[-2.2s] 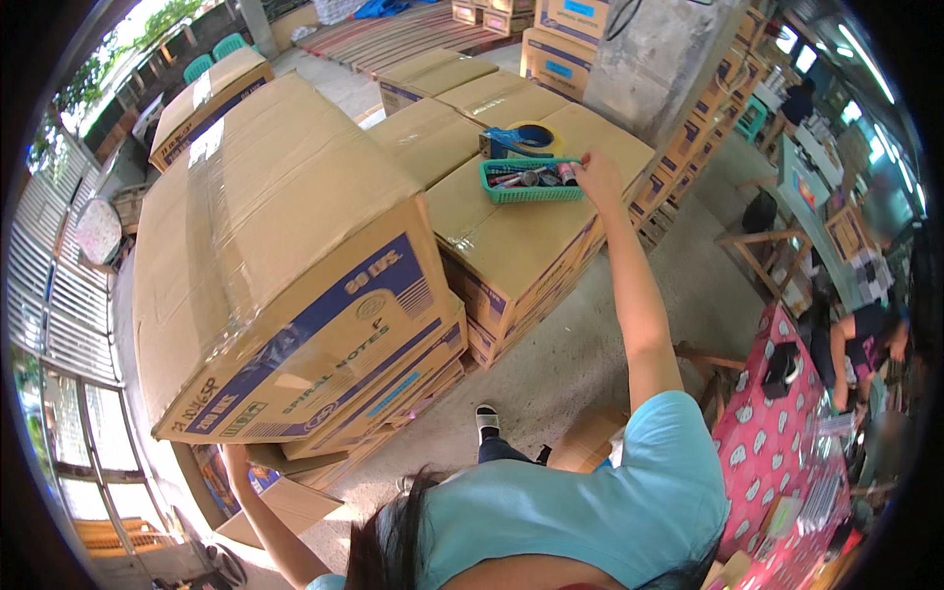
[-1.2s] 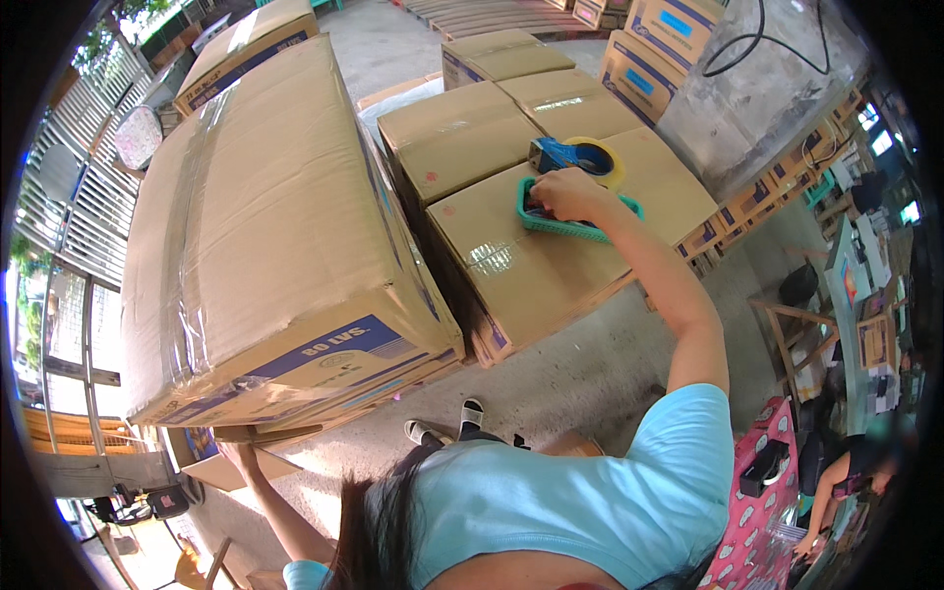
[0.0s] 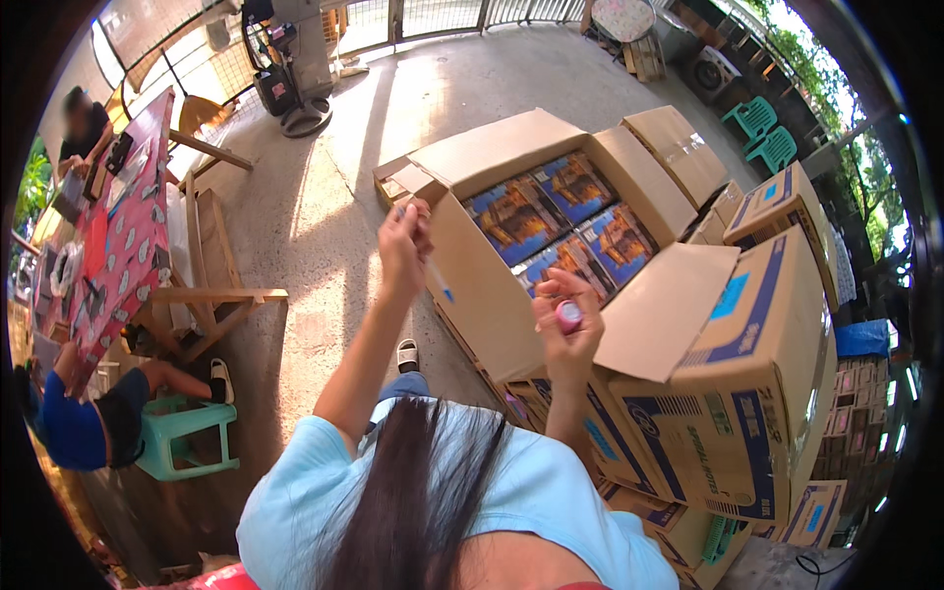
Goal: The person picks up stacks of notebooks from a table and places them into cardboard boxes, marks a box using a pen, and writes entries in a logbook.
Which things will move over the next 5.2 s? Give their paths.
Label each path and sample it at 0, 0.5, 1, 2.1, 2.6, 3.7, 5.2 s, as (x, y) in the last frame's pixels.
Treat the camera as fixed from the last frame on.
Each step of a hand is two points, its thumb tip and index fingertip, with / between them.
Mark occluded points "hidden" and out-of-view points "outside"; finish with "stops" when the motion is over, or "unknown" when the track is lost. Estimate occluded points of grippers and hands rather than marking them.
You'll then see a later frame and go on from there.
pink self-inking stamp: (569, 316) (642, 242) (497, 219) (516, 222) (479, 162) (497, 162) (469, 255)
blue ballpoint pen: (429, 265) (438, 247) (425, 281) (464, 252) (484, 240) (412, 234) (490, 157)
open cardboard box of notebooks: (546, 243) (554, 255) (559, 240) (563, 249) (544, 246) (491, 215) (550, 227)
left hand: (408, 208)/(420, 216) (489, 240)/(494, 227) (459, 211)/(478, 239) (477, 207)/(475, 206) (484, 202)/(477, 197) (370, 178)/(412, 174) (493, 260)/(485, 228)
right hand: (534, 304)/(550, 278) (659, 244)/(654, 214) (503, 217)/(504, 208) (541, 217)/(521, 211) (472, 149)/(485, 152) (508, 143)/(500, 142) (459, 164)/(480, 174)

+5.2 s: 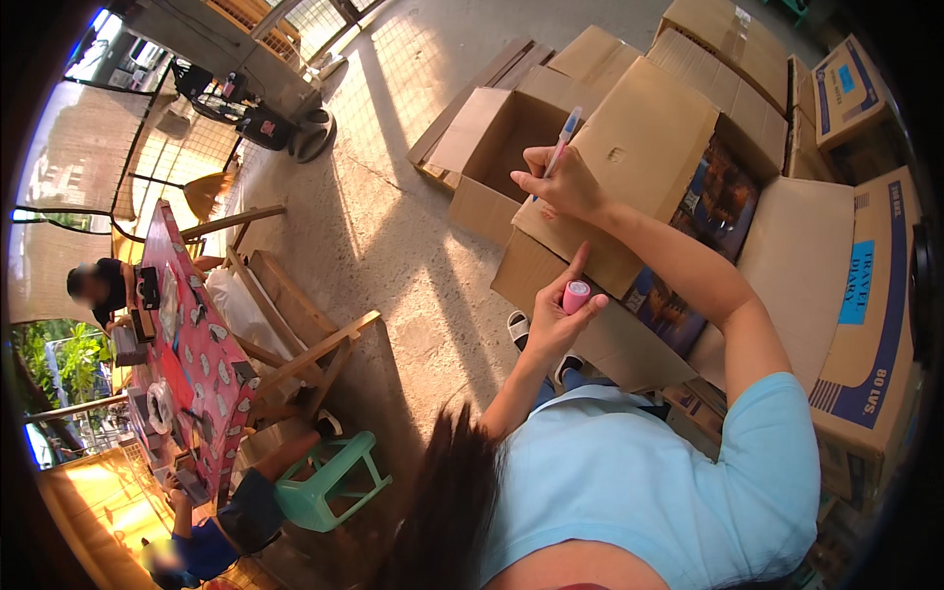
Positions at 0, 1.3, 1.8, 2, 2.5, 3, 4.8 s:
blue ballpoint pen: (556, 153) (554, 154) (559, 150) (592, 153) (587, 156) stops
right hand: (520, 176)/(552, 182) (524, 169)/(555, 176) (531, 163)/(560, 171) (550, 165)/(580, 177) (544, 167)/(572, 178) (548, 175)/(573, 182) (554, 171)/(577, 178)

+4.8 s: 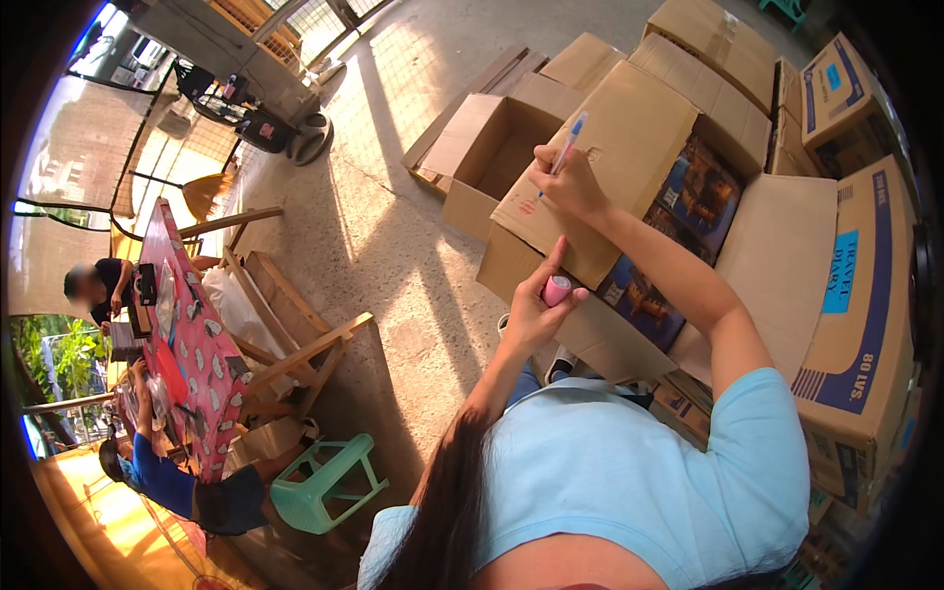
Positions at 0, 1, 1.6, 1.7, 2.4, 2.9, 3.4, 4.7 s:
pink self-inking stamp: (556, 291) hidden (708, 464) (738, 512) hidden hidden hidden hidden
blue ballpoint pen: (562, 155) (756, 272) (694, 499) (732, 532) hidden hidden hidden outside
open cardboard box of notebooks: (649, 226) (617, 200) (562, 354) stops
left hand: (588, 294)/(564, 243) (475, 203)/(479, 192) (699, 462)/(721, 416) (657, 513)/(704, 479) (700, 526)/(707, 515) unknown
right hand: (534, 169)/(556, 176) (763, 246)/(689, 228) (696, 486)/(739, 451) (736, 515)/(750, 493) (824, 496)/(830, 491) outside/(606, 589) outside outside

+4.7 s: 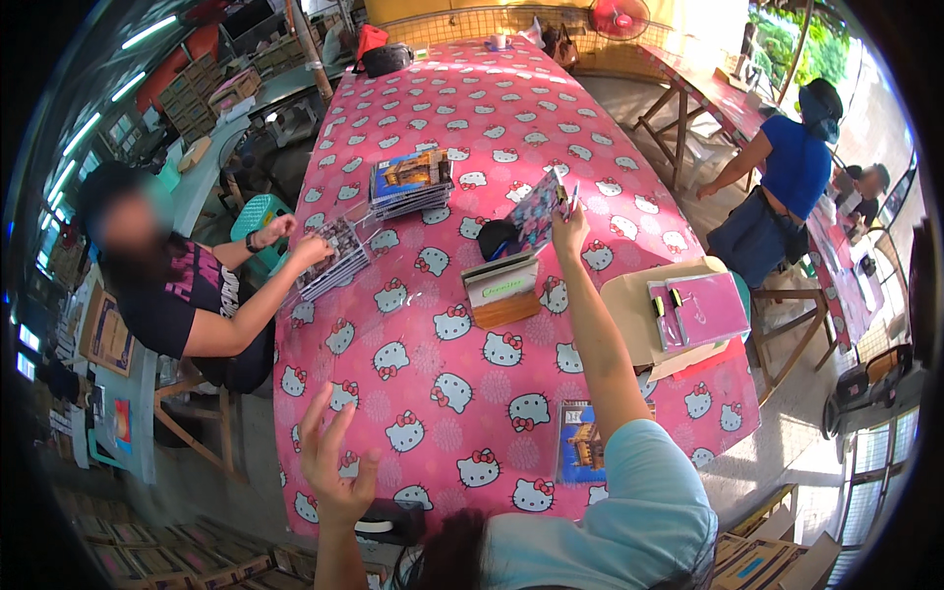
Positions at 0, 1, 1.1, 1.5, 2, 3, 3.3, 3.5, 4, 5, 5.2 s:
blue ballpoint pen: (572, 204) (520, 449) (521, 459) (599, 424) (606, 449) (571, 439) (558, 446) (550, 451) stops
floral spiral logbook: (537, 211) (447, 463) (447, 463) (488, 454) (496, 458) (499, 451) stops
black desktop tape dispenser: (381, 524) (357, 517) (366, 523) stops
left hand: (377, 447)/(347, 407) (417, 538)/(424, 522) (451, 527)/(444, 502) (525, 477)/(504, 449) (441, 477)/(420, 456) (523, 503)/(526, 477) stops
right hand: (555, 213)/(566, 204) (504, 471)/(511, 462) (509, 476)/(519, 462) (578, 442)/(587, 437) (616, 440)/(581, 433) (544, 426)/(553, 434) (527, 436)/(542, 448) stops

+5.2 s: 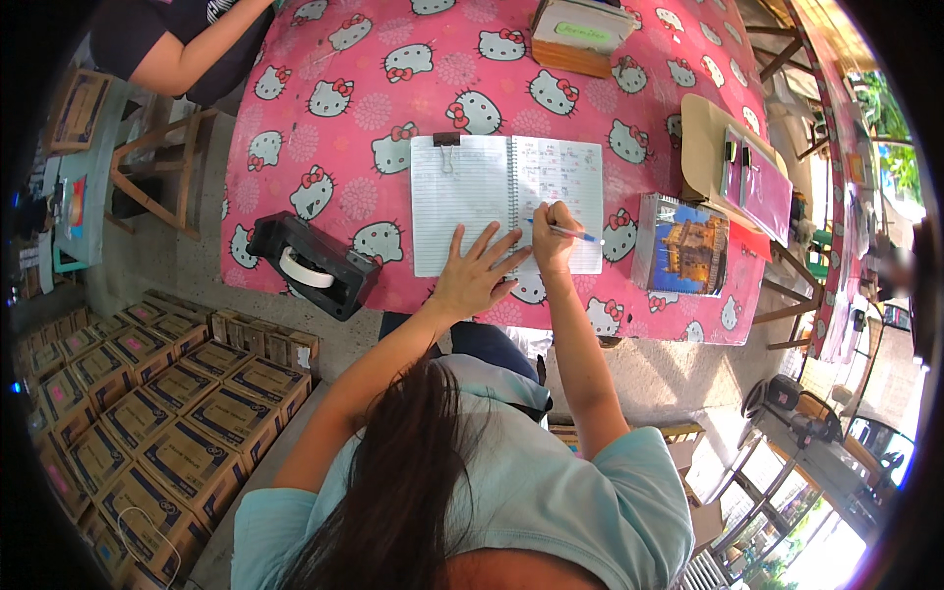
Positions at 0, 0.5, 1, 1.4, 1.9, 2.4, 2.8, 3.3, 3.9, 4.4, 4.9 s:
blue ballpoint pen: (565, 232) (573, 235) (571, 235) (575, 237) (574, 235) (575, 234) (577, 235) (590, 233) (561, 236) (628, 227) (633, 249)
floral spiral logbook: (509, 205) (509, 206) (509, 206) (510, 206) (509, 206) (509, 205) (509, 205) (509, 205) (508, 206) (507, 207) (494, 191)
right hand: (542, 205)/(552, 227) (547, 206)/(558, 229) (545, 207)/(556, 229) (550, 208)/(560, 230) (551, 209)/(559, 228) (552, 209)/(562, 230) (555, 209)/(563, 230) (563, 206)/(572, 230) (540, 210)/(549, 232) (595, 215)/(590, 219) (620, 254)/(603, 255)

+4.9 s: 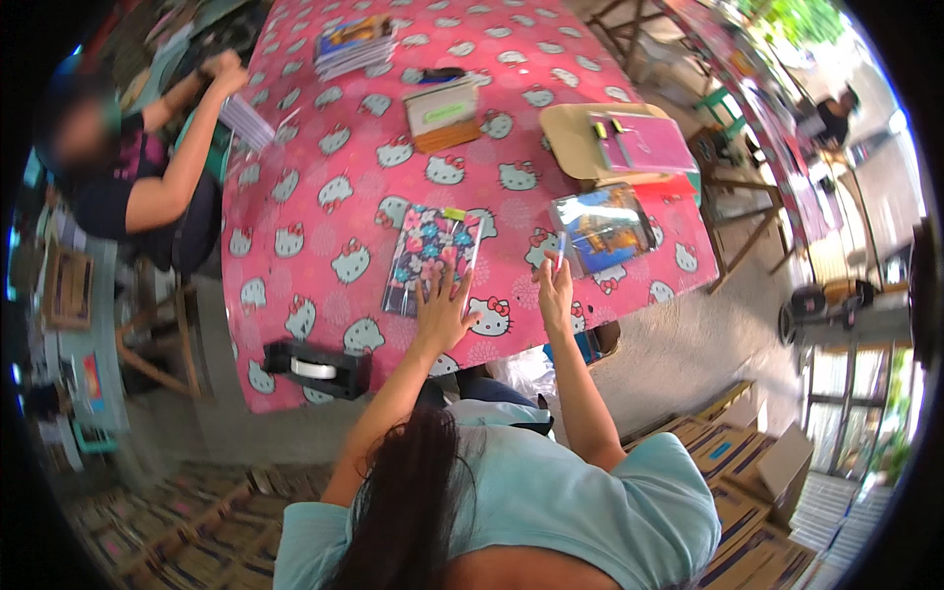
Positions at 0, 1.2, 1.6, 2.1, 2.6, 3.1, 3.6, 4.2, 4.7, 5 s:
stack of blue and orange notebooks: (603, 229) (696, 378) (784, 477) (824, 491) (798, 514) (810, 513) (820, 513) (844, 518) hidden hidden
left hand: (481, 304)/(466, 263) (669, 312)/(697, 288) (768, 427)/(770, 415) (812, 408)/(806, 404) (806, 392)/(806, 390) (806, 437)/(797, 443) (829, 482)/(822, 490) (877, 443)/(876, 459) (863, 456)/(865, 458) (776, 464)/(768, 461)
right hand: (551, 261)/(541, 270) outside (732, 529)/(741, 523) (806, 505)/(800, 522) (771, 508)/(779, 517) (774, 511)/(781, 510) (788, 505)/(795, 509) (775, 469)/(775, 480) (727, 471)/(719, 488) (698, 463)/(686, 482)

